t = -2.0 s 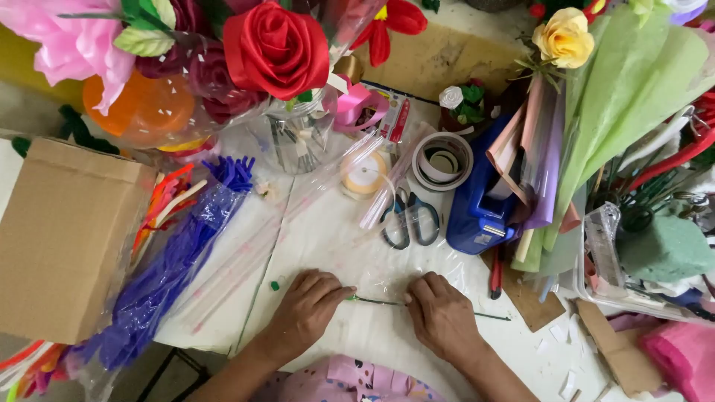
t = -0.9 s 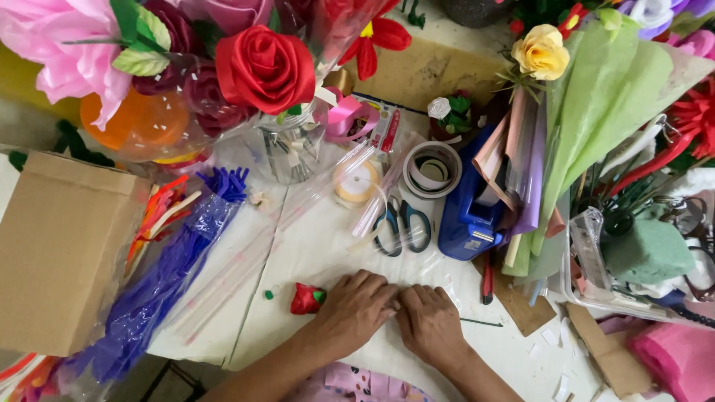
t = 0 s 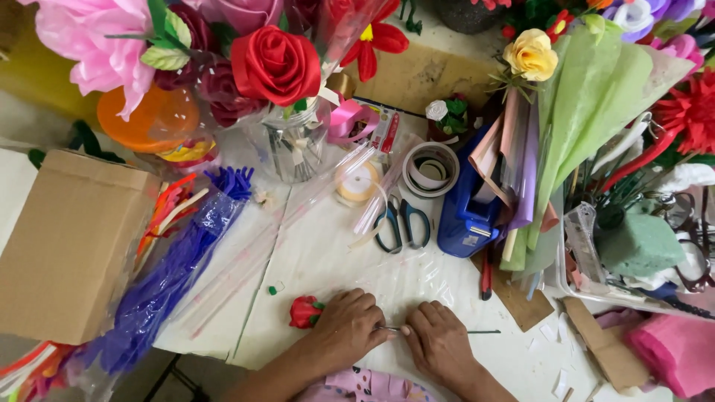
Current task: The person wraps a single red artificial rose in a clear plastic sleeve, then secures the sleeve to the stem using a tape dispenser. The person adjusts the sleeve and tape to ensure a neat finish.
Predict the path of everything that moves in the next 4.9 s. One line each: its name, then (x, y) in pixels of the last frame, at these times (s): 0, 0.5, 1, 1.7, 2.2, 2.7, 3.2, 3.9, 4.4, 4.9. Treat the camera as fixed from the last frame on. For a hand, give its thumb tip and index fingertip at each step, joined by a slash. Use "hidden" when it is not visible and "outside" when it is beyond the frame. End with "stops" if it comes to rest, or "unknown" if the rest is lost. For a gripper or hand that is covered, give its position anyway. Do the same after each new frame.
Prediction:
red artificial rose with green stem: (394, 328) (392, 337) (392, 345) (389, 326) (394, 335) (398, 330) (397, 336) (394, 349) stops
clear plastic wrapping sleeve: (404, 284) (406, 292) (407, 299) (399, 284) (384, 282) (387, 277) (406, 287) (408, 294) (406, 298) (398, 295)
left hand: (394, 334)/(376, 326) (391, 343)/(379, 327) (398, 348)/(375, 341) (388, 340)/(380, 318) (388, 345)/(383, 332) (396, 336)/(396, 320) (398, 343)/(391, 329) (391, 347)/(383, 345) (385, 347)/(377, 345) (376, 349)/(369, 348)
right hand: (405, 324)/(413, 330) (402, 336)/(414, 338) (401, 346)/(413, 344) (405, 320)/(414, 324) (404, 293)/(392, 275) (406, 283)/(400, 262) (405, 335)/(409, 337) (403, 342)/(410, 350) (405, 352)/(418, 356) (410, 359)/(420, 357)

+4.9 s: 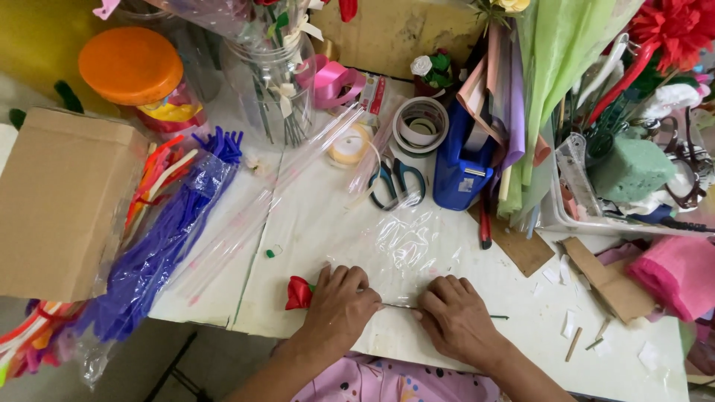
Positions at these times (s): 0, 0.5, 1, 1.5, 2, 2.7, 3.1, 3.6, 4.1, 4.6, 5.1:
red artificial rose with green stem: (394, 306) (395, 300) (391, 302) (391, 301) (390, 299) (388, 298) (387, 297) (387, 297) (387, 296) (388, 297) (386, 291)
left hand: (379, 305)/(373, 305) (379, 295)/(372, 302) (371, 291)/(365, 298) (376, 313)/(364, 298) (378, 289)/(361, 300) (374, 285)/(356, 303) (376, 290)/(355, 303) (372, 290)/(356, 304) (378, 289)/(356, 302) (376, 292)/(366, 282) (376, 284)/(369, 277)
right hand: (415, 310)/(425, 308) (446, 307)/(429, 289) (455, 306)/(439, 292) (453, 299)/(456, 299) (457, 304)/(462, 294) (460, 299)/(471, 294) (464, 311)/(460, 300) (544, 315)/(543, 287) (443, 310)/(441, 294) (411, 300)/(407, 290) (413, 296)/(412, 291)

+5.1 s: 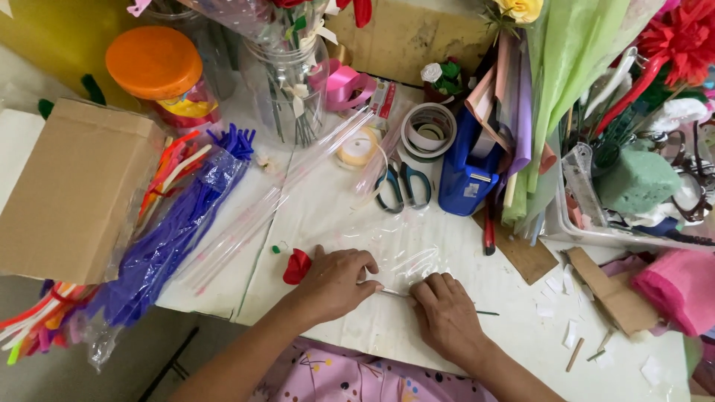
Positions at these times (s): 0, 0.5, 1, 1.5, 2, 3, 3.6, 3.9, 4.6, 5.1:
red artificial rose with green stem: (389, 293) (382, 291) (386, 289) (388, 287) (386, 291) (379, 313) (381, 312) (382, 307) (382, 297) (386, 294)
clear plastic wrapping sleeve: (397, 252) (395, 252) (398, 252) (399, 249) (396, 251) (397, 264) (401, 268) (402, 262) stops
left hand: (379, 285)/(372, 278) (358, 279)/(342, 285) (356, 286)/(366, 263) (410, 306)/(411, 286) (412, 308)/(406, 295) (413, 325)/(409, 317) (416, 313)/(412, 308) (416, 314)/(409, 307) (368, 290)/(369, 263) (392, 294)/(389, 294)
right hand: (415, 299)/(415, 294) (425, 294)/(426, 298) (426, 291)/(427, 288) (431, 293)/(429, 296) (436, 270)/(414, 261) (434, 273)/(417, 255) (431, 323)/(421, 313) (431, 318)/(422, 311) (430, 305)/(426, 305) (430, 301)/(427, 301)

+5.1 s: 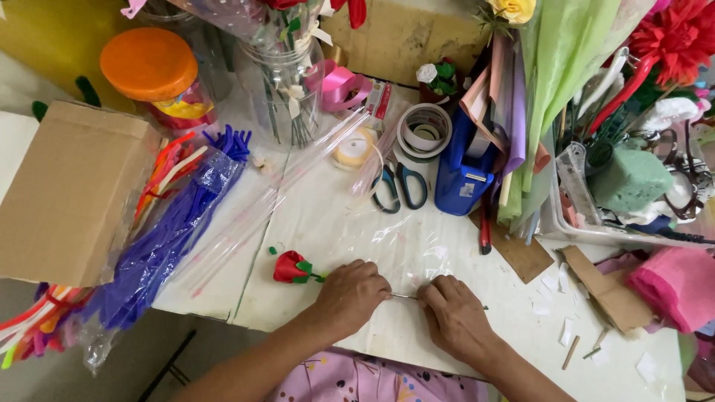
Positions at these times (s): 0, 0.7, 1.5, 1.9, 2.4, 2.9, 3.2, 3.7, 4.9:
red artificial rose with green stem: (382, 293) (386, 288) (379, 280) (371, 276) (372, 275) (365, 274) (362, 262) (370, 247) (440, 136)
clear plastic wrapping sleeve: (398, 257) (398, 253) (392, 250) (386, 247) (385, 256) (379, 275) (380, 282) (388, 268) (446, 146)
left hand: (389, 292)/(386, 293) (387, 293)/(374, 287) (363, 271)/(350, 262) (339, 269)/(326, 259) (377, 295)/(378, 284) (372, 266)/(376, 253) (372, 262)/(380, 258) (386, 247)/(395, 234) (418, 63)/(417, 62)
right hand: (426, 299)/(423, 299) (428, 294)/(428, 292) (424, 292)/(425, 284) (430, 286)/(430, 285) (428, 296)/(428, 299) (419, 314)/(418, 321) (465, 300)/(451, 295) (413, 294)/(398, 332) (456, 183)/(446, 217)

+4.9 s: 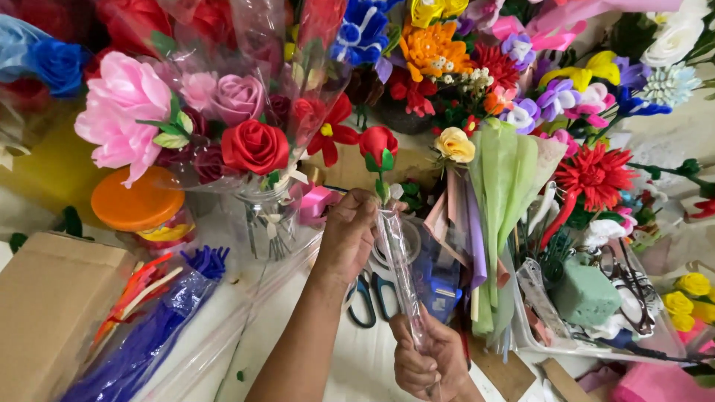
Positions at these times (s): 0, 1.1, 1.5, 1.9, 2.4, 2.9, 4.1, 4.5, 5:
red artificial rose with green stem: (400, 266) (386, 251) (393, 256) (411, 251) (420, 248) (418, 257) (414, 260) (410, 259) (416, 259)
clear plastic wrapping sleeve: (406, 275) (401, 270) (408, 277) (424, 269) (432, 269) (424, 274) (419, 276) (417, 273) (425, 273)
left hand: (375, 206)/(375, 202) (366, 205)/(361, 206) (364, 206)/(364, 205) (363, 201)/(357, 189) (441, 255)/(446, 256) (395, 238)/(433, 209) (381, 221)/(393, 216) (435, 280)/(452, 251) (423, 252)/(443, 238)
right hand: (420, 307)/(412, 345) (416, 307)/(397, 341) (419, 314)/(404, 347) (434, 312)/(416, 344) (447, 311)/(404, 327) (445, 317)/(422, 358) (439, 326)/(427, 373) (435, 318)/(408, 358) (439, 328)/(420, 350)

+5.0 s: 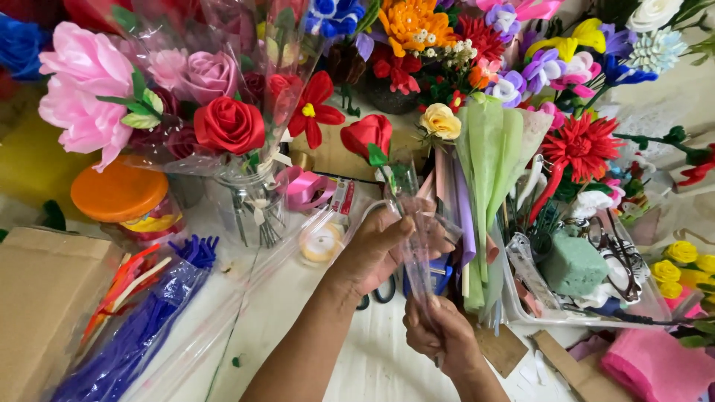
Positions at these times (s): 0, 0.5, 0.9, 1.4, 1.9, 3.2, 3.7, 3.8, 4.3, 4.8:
red artificial rose with green stem: (407, 234) (383, 249) (410, 237) (398, 244) (404, 239) (421, 234) (422, 232) (417, 234) (408, 231) (421, 231)
clear plastic wrapping sleeve: (416, 248) (391, 260) (416, 251) (403, 253) (406, 249) (425, 234) (421, 236) (417, 239) (407, 237) (421, 233)
left hand: (412, 225)/(432, 212) (392, 215)/(404, 197) (416, 222)/(436, 222) (361, 202)/(406, 171) (367, 183)/(401, 160) (468, 264)/(442, 258) (463, 251)/(439, 247) (457, 251)/(428, 245) (441, 242)/(422, 235) (448, 256)/(444, 232)
right hand: (432, 301)/(414, 325) (425, 314)/(411, 344) (436, 299)/(424, 335) (428, 301)/(420, 337) (432, 298)/(423, 335) (406, 306)/(414, 309) (402, 316)/(429, 322) (409, 300)/(413, 305) (428, 297)/(399, 317) (405, 301)/(409, 311)

